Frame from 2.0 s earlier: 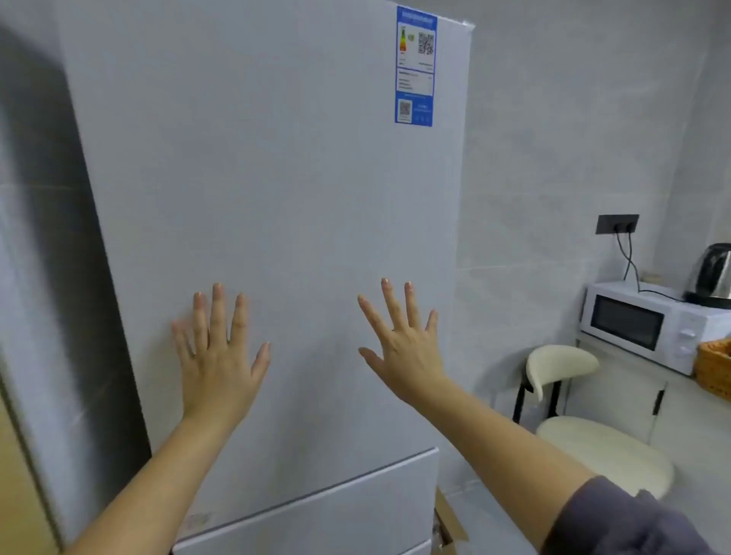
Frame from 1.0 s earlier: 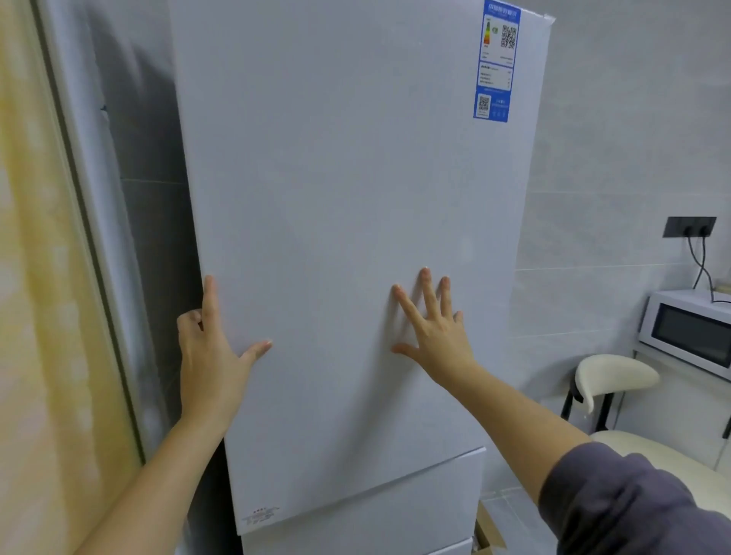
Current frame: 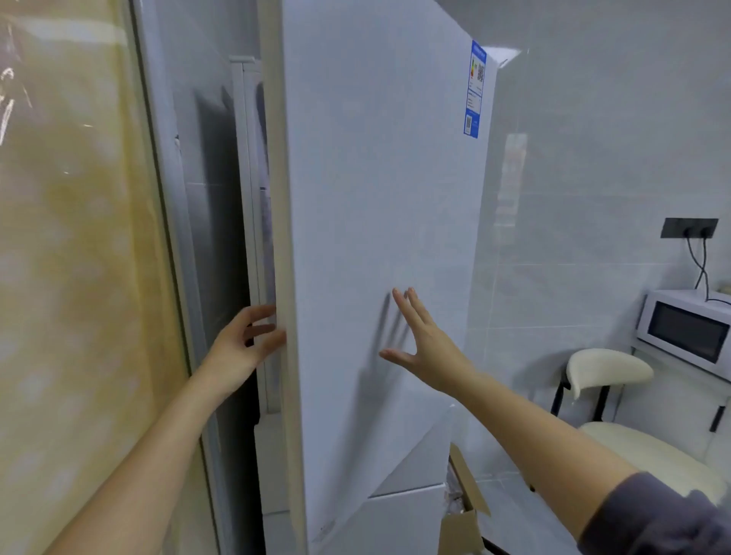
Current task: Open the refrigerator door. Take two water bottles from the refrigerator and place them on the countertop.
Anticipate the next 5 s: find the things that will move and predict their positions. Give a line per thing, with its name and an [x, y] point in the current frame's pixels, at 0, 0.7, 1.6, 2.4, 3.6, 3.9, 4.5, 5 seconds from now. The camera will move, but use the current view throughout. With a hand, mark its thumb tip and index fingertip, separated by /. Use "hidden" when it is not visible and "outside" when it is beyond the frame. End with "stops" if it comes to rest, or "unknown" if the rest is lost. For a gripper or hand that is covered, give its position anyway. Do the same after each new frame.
white refrigerator door: [377, 252] [443, 274] [524, 284] [563, 269] [549, 252] [536, 249] [533, 250] [520, 262]
left hand: [288, 331]/[279, 307] [388, 355]/[398, 341] [470, 419]/[469, 424] [614, 436]/[601, 424] [724, 395]/[689, 402] [726, 387]/[699, 393] [719, 395]/[704, 395] [652, 403]/[622, 362]
right hand: [380, 352]/[394, 289] [468, 372]/[470, 304] [598, 399]/[585, 360] outside outside outside outside outside

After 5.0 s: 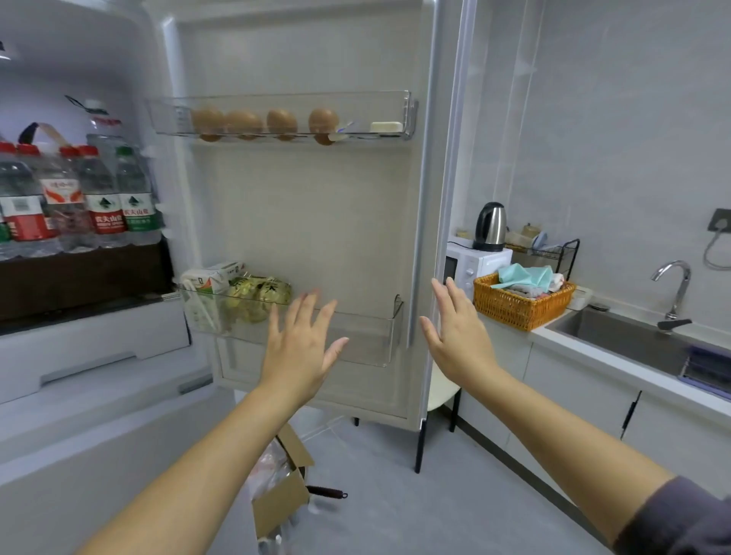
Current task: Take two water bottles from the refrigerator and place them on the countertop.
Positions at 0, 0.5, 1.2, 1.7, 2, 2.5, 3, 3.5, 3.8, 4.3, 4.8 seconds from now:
green-capped water bottle: outside outside outside outside outside outside outside [33, 269] [35, 269] [114, 257] [119, 255]
left hand: [341, 339]/[325, 308] [181, 371]/[165, 329] [1, 362]/outside outside outside outside outside outside outside outside outside
right hand: [424, 314]/[436, 278] [274, 357]/[277, 310] [103, 339]/[95, 302] [80, 312]/[68, 286] [98, 311]/[92, 292] [107, 325]/[101, 303] [104, 328]/[99, 303] [23, 293]/[51, 268] [13, 295]/[44, 272] [95, 278]/[123, 260] [97, 262]/[132, 246]

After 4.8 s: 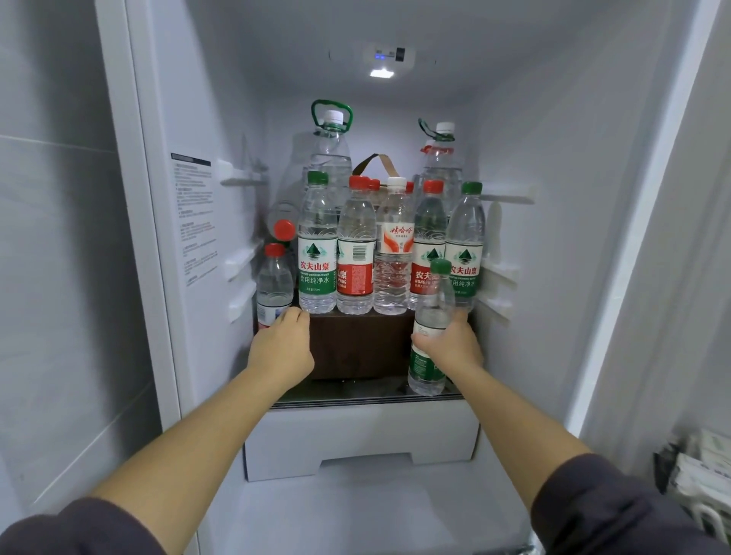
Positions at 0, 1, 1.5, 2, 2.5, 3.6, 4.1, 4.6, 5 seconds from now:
green-capped water bottle: [432, 327] [439, 327] [443, 332] [442, 331] [436, 327] [431, 326] [446, 339] [526, 448] outside
red-capped water bottle: [282, 223] [285, 217] [274, 199] [332, 299] [361, 333] [363, 329] [359, 335] [394, 409] outside
left hand: [301, 342]/[306, 314] [271, 213]/[276, 226] [251, 154]/[248, 157] [336, 227]/[327, 232] [376, 266]/[358, 269] [385, 364]/[346, 337] [382, 375]/[357, 350] [436, 496]/[397, 429] outside
right hand: [411, 334]/[446, 315] [412, 336]/[449, 319] [412, 337]/[449, 318] [413, 336]/[451, 319] [411, 335]/[449, 318] [410, 366]/[437, 339] [420, 379]/[451, 356] [461, 496]/[509, 448] outside

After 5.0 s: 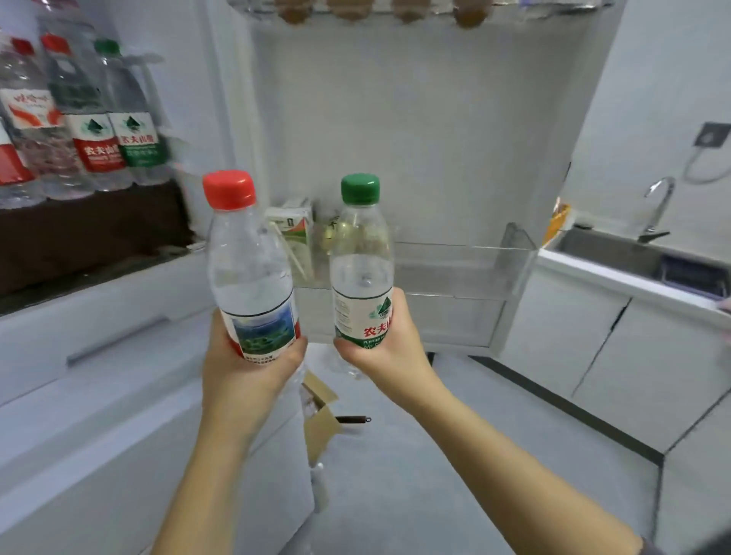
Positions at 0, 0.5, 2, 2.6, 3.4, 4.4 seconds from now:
green-capped water bottle: [362, 275] [659, 328] outside outside outside outside
red-capped water bottle: [252, 283] [542, 318] outside outside outside outside
left hand: [311, 343]/[266, 302] [560, 386]/[522, 342] outside outside outside outside
right hand: [338, 343]/[363, 299] [603, 378]/[648, 344] outside outside outside outside

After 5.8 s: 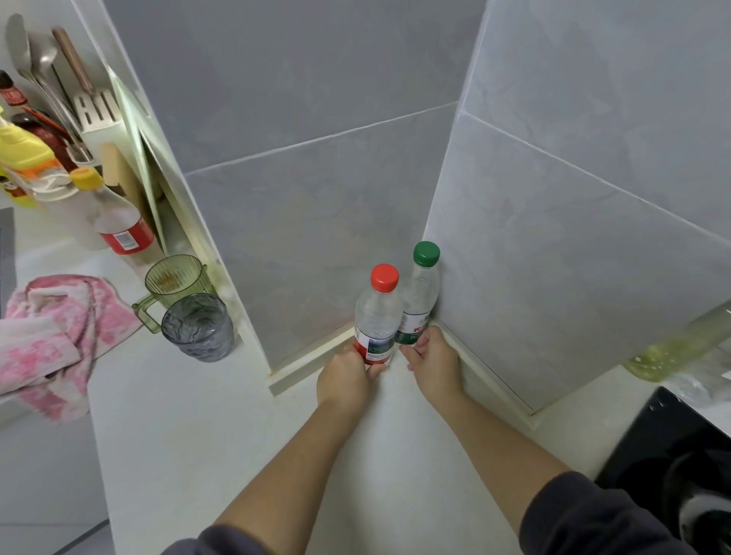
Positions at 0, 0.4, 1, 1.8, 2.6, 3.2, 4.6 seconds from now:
left hand: [381, 361]/[355, 357] [362, 407]/[329, 374] outside unknown
right hand: [401, 349]/[419, 351] [406, 398]/[419, 366] outside unknown

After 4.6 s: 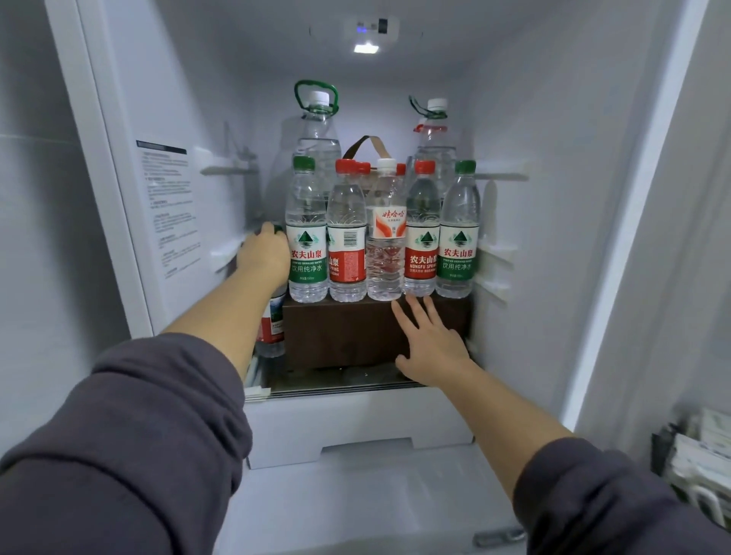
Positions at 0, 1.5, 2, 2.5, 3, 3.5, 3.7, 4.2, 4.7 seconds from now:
red-capped water bottle: [272, 309] [317, 321] [356, 322] [414, 316] stops
green-capped water bottle: hidden [268, 279] [268, 279] [268, 279] [275, 294] [273, 297] [267, 304] [309, 312] [323, 324]
left hand: [278, 257]/[273, 240] [266, 347]/[288, 296] [257, 345]/[285, 294] [254, 345]/[285, 295] [283, 253]/[279, 228] [270, 241]/[270, 234] [257, 258]/[260, 250] [310, 246]/[316, 245] [331, 263]/[330, 233]
right hand: [399, 353]/[398, 298] [343, 350]/[358, 313] [336, 358]/[360, 325] [391, 322]/[424, 301] [393, 285]/[414, 271] [392, 284]/[413, 270] [392, 284]/[414, 269] [393, 286]/[416, 271] [389, 295]/[421, 268]

